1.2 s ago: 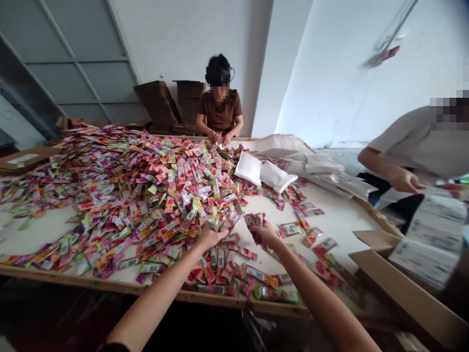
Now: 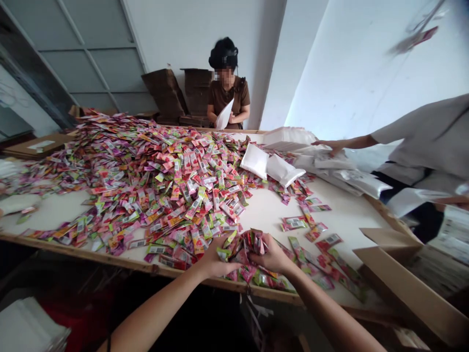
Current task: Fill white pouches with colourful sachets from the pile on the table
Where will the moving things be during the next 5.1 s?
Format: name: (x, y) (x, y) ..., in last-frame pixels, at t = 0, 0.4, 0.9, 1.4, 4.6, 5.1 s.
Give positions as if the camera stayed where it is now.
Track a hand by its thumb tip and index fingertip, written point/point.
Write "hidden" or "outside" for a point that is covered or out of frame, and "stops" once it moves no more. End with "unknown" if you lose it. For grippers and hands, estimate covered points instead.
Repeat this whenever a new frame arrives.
bunch of colourful sachets: (248, 246) (247, 215) (256, 215) (287, 225) (162, 308) (252, 282)
white pouch: hidden hidden hidden hidden outside (198, 249)
left hand: (241, 263)/(241, 249) (226, 238)/(223, 235) (243, 192)/(238, 192) unknown
right hand: (253, 252)/(251, 244) (252, 218)/(248, 213) (261, 217)/(258, 214) (280, 229)/(286, 227) (147, 313)/(160, 320) (241, 307)/(247, 289)

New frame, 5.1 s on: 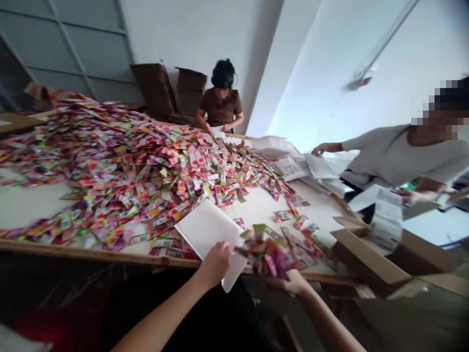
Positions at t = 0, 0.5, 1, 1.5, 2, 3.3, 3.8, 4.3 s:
bunch of colourful sachets: (270, 256) (260, 252) (253, 245) hidden hidden (252, 236) (248, 237) (240, 229)
white pouch: (211, 238) (230, 224) (231, 218) (227, 215) (225, 213) (248, 205) (241, 205) (226, 212)
left hand: (226, 256)/(233, 255) (250, 242)/(255, 243) (245, 232)/(249, 234) (250, 233)/(256, 235) (250, 234)/(256, 232) (243, 231)/(245, 232) (238, 241)/(242, 246) (236, 246)/(238, 253)
right hand: (264, 276)/(266, 263) (260, 258)/(259, 251) (248, 260)/(251, 243) (248, 251)/(249, 241) (246, 241)/(246, 239) (246, 238)/(241, 239) (245, 236)/(242, 239) (235, 234)/(235, 232)

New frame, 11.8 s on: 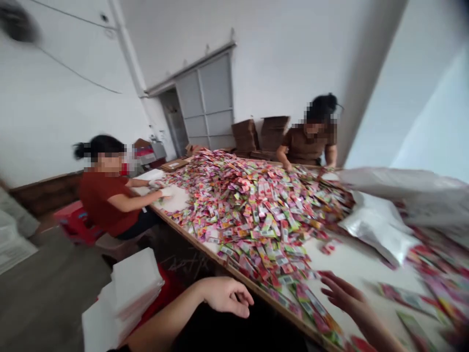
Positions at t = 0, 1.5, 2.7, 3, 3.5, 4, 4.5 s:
bunch of colourful sachets: hidden hidden hidden (322, 247) (298, 242) (299, 234) (304, 223)
left hand: (250, 317)/(258, 305) (262, 239)/(265, 237) (269, 243)/(273, 241) (264, 235)/(268, 233) (282, 248)/(283, 241) (277, 231)/(272, 227) (288, 221)/(284, 214)

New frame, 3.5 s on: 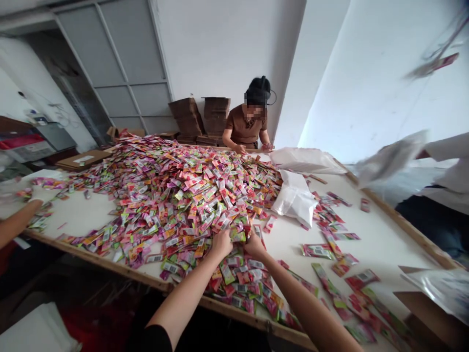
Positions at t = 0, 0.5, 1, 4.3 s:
bunch of colourful sachets: (245, 233) (246, 223) (249, 211) hidden
left hand: (232, 244)/(233, 236) (226, 228)/(221, 224) (236, 215)/(231, 207) (236, 241)/(235, 236)
right hand: (246, 246)/(245, 239) (246, 230)/(248, 224) (254, 216)/(252, 210) unknown

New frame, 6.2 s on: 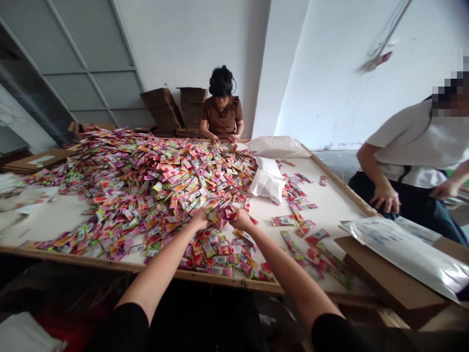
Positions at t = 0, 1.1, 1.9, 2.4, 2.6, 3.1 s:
bunch of colourful sachets: (224, 214) (268, 219) (168, 265) (169, 257) (169, 254) (170, 249)
white pouch: hidden hidden outside outside outside (2, 273)
left hand: (209, 218)/(212, 215) (212, 205)/(211, 209) unknown
right hand: (230, 217)/(228, 211) (258, 229)/(263, 228) (170, 293)/(166, 297) unknown

